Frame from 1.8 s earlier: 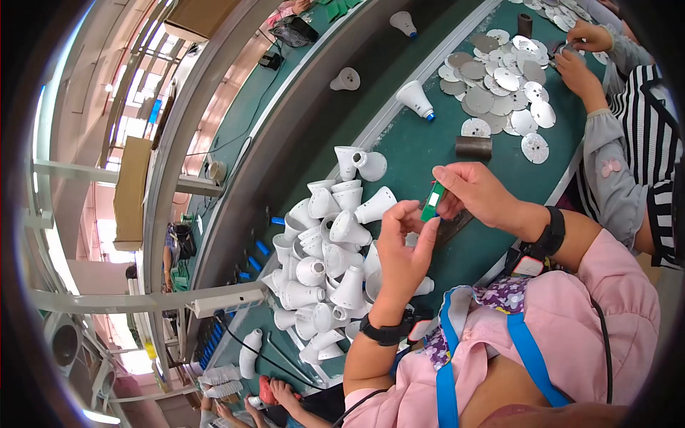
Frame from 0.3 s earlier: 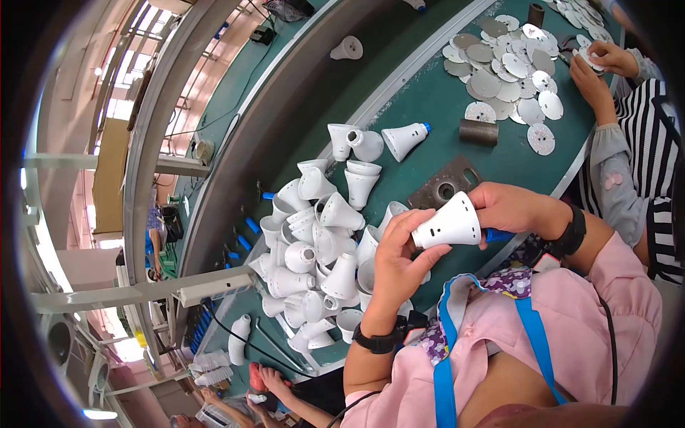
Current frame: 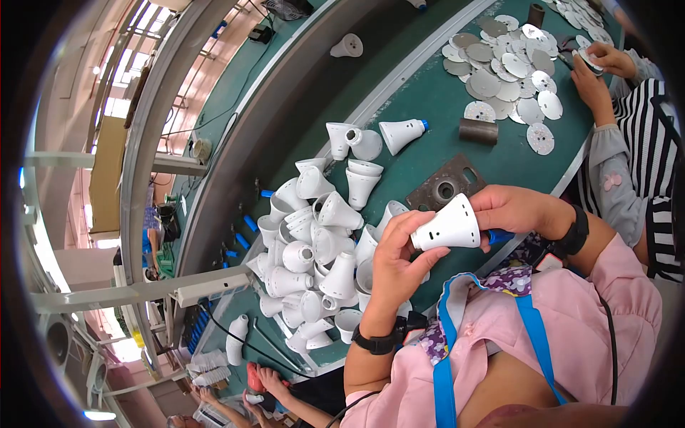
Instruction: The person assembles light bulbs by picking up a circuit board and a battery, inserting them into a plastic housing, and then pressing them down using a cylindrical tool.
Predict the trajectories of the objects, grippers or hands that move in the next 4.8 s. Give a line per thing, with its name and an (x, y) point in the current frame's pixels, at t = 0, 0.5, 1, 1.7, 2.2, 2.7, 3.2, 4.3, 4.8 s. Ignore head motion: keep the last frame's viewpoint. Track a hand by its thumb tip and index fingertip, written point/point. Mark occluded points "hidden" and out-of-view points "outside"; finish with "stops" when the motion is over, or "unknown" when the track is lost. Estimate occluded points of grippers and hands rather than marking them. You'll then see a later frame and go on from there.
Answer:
white plastic bulb housing: (449, 225) (451, 226) (444, 218) (419, 200) (421, 198) (450, 188) (442, 188) (437, 187) (442, 185)
green circuit board with blue battery: (493, 234) (496, 237) (482, 216) (460, 185) (435, 202) (452, 189) (445, 196) hidden (443, 188)
left hand: (444, 252)/(432, 214) (446, 253)/(434, 215) (430, 242)/(422, 205) (388, 218)/(393, 207) (391, 216)/(401, 212) (449, 204)/(436, 176) (450, 206)/(436, 183) (443, 193)/(436, 174) (442, 192)/(434, 173)
right hand: (463, 221)/(457, 238) (465, 223)/(454, 237) (461, 226)/(442, 226) (462, 193)/(458, 186) (453, 208)/(444, 200) (461, 191)/(453, 181) (459, 190)/(457, 182) (455, 195)/(453, 195) (480, 148)/(465, 123)

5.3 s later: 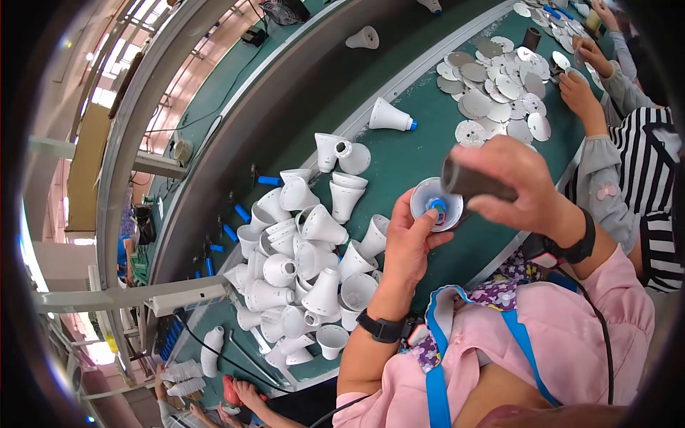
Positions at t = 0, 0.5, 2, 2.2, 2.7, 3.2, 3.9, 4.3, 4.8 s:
dark metal cylinder tool: (477, 183) (456, 200) (468, 166) stops
white plastic bulb housing: (436, 204) (433, 209) (432, 205) (439, 203) (467, 112) (473, 113) stops
green circuit board with blue battery: (436, 208) (434, 215) (434, 215) (439, 207) (451, 135) stops
white plastic bulb housing: (375, 234) (375, 234) (375, 234) (375, 234) (375, 234) (375, 234) (384, 235) (398, 230) (400, 240)
green circuit board with blue battery: (265, 180) (265, 180) (265, 180) (279, 152) (274, 113) (427, 209) (435, 242) (431, 230) (441, 226)
left hand: (433, 209)/(426, 186) (412, 207)/(426, 187) (248, 159)/(238, 158) (280, 159)/(268, 164) (263, 136)/(256, 136) (424, 237)/(431, 230) (392, 255)/(372, 222) (398, 249)/(386, 221) (405, 259)/(384, 232)
right hand: (471, 195)/(459, 147) (464, 212)/(433, 185) (440, 232)/(407, 181) (442, 221)/(415, 177) (459, 116)/(469, 93) (428, 204)/(424, 212) (440, 232)/(437, 237) (440, 224)/(437, 225) (451, 209)/(448, 214)

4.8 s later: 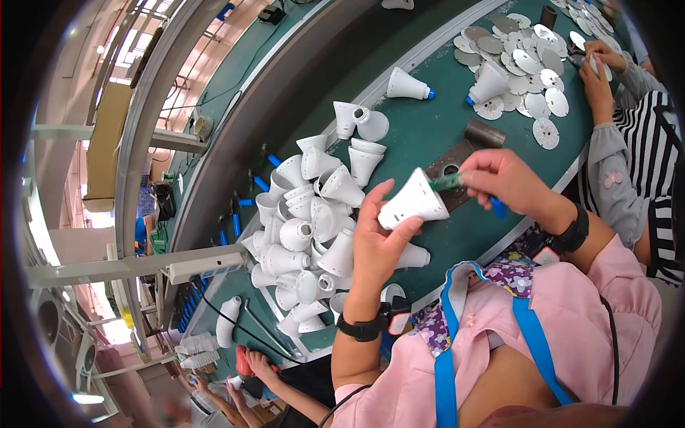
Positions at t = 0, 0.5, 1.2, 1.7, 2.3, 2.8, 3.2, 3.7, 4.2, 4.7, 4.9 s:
white plastic bulb housing: (415, 201) (440, 212) (441, 211) (435, 199) (413, 190) (428, 186) (442, 167) (447, 170) (442, 176) (451, 171) (451, 172)
green circuit board with blue battery: (455, 182) (486, 225) (478, 227) (477, 217) (447, 195) (444, 183) (454, 169) (452, 171) (452, 167) (453, 162) (453, 160)
left hand: (420, 219)/(399, 192) (442, 233)/(422, 201) (443, 232)/(424, 202) (422, 217)/(410, 191) (379, 203)/(384, 189) (392, 203)/(402, 193) (431, 185)/(424, 163) (457, 185)/(445, 165) (453, 192)/(442, 165) (447, 169)/(444, 151) (449, 171)/(445, 152)
right hand: (466, 170)/(464, 177) (455, 207)/(451, 214) (457, 209)/(441, 210) (452, 199)/(438, 200) (457, 197)/(453, 185) (446, 193)/(448, 180) (456, 172)/(449, 160) (462, 166)/(455, 156) (463, 175)/(456, 163) (463, 137)/(449, 99) (479, 148)/(471, 116)

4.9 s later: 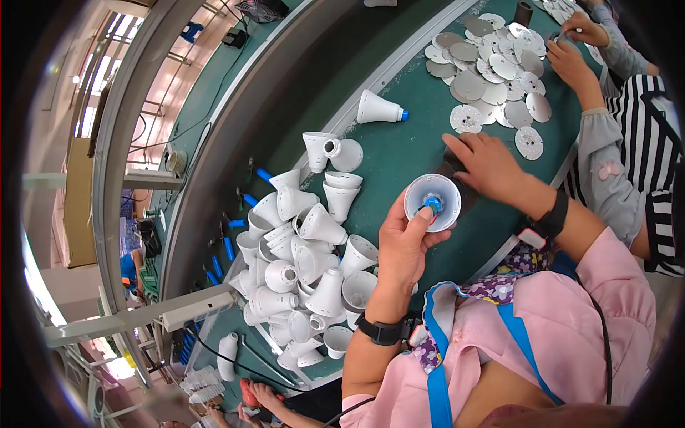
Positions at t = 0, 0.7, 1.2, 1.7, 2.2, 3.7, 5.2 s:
dark metal cylinder tool: (458, 156) (451, 191) (441, 203) (449, 157) (447, 150) (453, 157) (453, 157)
white plastic bulb housing: (432, 202) (432, 202) (432, 199) (435, 198) (394, 151) stops
green circuit board with blue battery: (432, 204) (428, 216) (422, 229) (418, 222) (410, 198) stops
white plastic bulb housing: (359, 254) (359, 254) (359, 254) (359, 254) (359, 254) (359, 254) (413, 236)
green circuit board with blue battery: (261, 172) (261, 172) (261, 172) (261, 172) (261, 172) (408, 231) (466, 271)
left hand: (429, 208)/(424, 184) (430, 209)/(423, 183) (415, 216)/(423, 183) (407, 217)/(414, 191) (240, 180)/(232, 180) (422, 268)/(432, 265) (402, 275)/(381, 245)
right hand: (460, 170)/(450, 138) (455, 207)/(426, 183) (454, 215)/(418, 201) (453, 176)/(428, 131) (450, 165)/(439, 136) (423, 203)/(417, 219) (427, 244)/(424, 254)

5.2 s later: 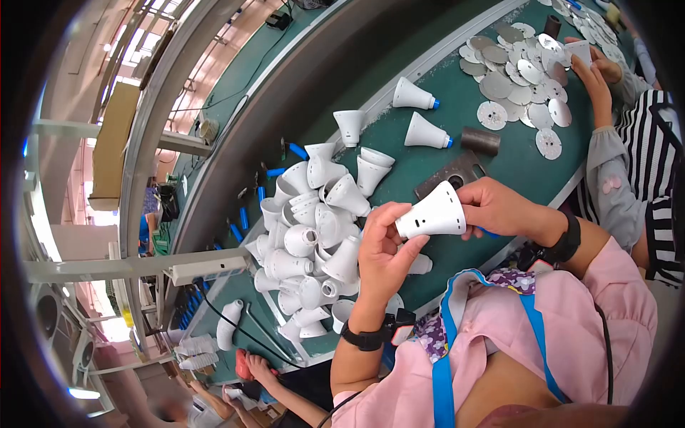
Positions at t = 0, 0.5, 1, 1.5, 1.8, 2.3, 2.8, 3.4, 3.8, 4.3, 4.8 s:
white plastic bulb housing: (435, 213) (442, 222) (446, 224) (442, 222) (435, 222) (421, 205) (426, 197) (452, 174) (452, 184) stops
green circuit board with blue battery: (485, 230) (490, 236) (486, 235) (480, 233) (474, 224) (464, 210) (456, 189) (461, 177) (455, 189) (450, 193) (453, 187)
left hand: (422, 240)/(406, 207) (430, 246)/(416, 212) (431, 246)/(419, 214) (428, 240)/(414, 204) (405, 223)/(408, 209) (387, 216)/(394, 205) (392, 213)/(401, 206) (448, 192)/(442, 167) (463, 197)/(451, 176) (459, 199)/(448, 181) (466, 206)/(451, 176)
right hand: (449, 209)/(445, 222) (456, 223)/(448, 234) (456, 216)/(448, 231) (465, 223)/(444, 233) (458, 228)/(437, 230) (464, 221)/(460, 203) (472, 213)/(461, 197) (469, 180)/(468, 169) (465, 183)/(460, 175) (461, 185)/(444, 176) (463, 186)/(457, 175)

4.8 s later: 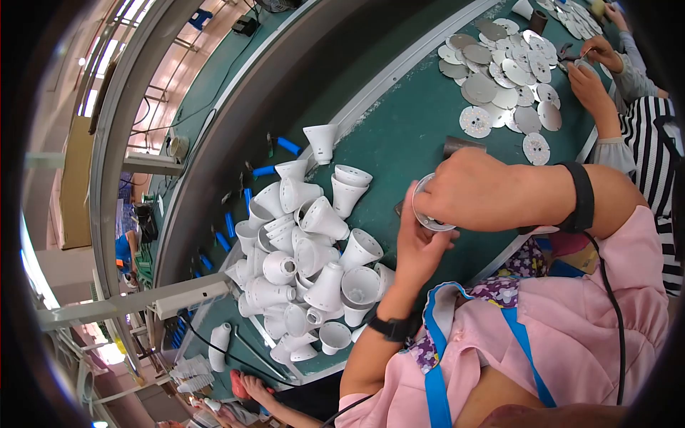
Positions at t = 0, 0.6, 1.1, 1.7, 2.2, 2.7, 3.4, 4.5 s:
dark metal cylinder tool: (462, 147) (459, 150) (484, 154) (456, 199) (456, 153) (460, 144) (472, 144) (472, 144)
white plastic bulb housing: (430, 205) (441, 200) (441, 201) (436, 208) (441, 203) (441, 203) (479, 104) (496, 101)
green circuit board with blue battery: (438, 213) (441, 203) (441, 203) (436, 213) (439, 207) (439, 207) (460, 127) hidden
white plastic bulb housing: (320, 142) (320, 142) (320, 142) (320, 142) (320, 142) (320, 142) (320, 142) (337, 141)
green circuit board with blue battery: (285, 144) (285, 144) (285, 144) (285, 144) (285, 144) (294, 130) (307, 117) (435, 171)
left hand: (451, 228)/(434, 194) (439, 206)/(432, 181) (439, 206)/(434, 181) (409, 204)/(433, 180) (401, 203)/(415, 187) (288, 129)/(277, 140) (311, 124)/(302, 125) (338, 156)/(318, 140)
right hand: (449, 212)/(442, 201) (455, 155)/(447, 129) (476, 171)/(467, 121) (459, 215)/(430, 185) (453, 168)/(437, 134) (458, 153)/(450, 132) (473, 99)/(478, 80) (446, 179)/(438, 184)

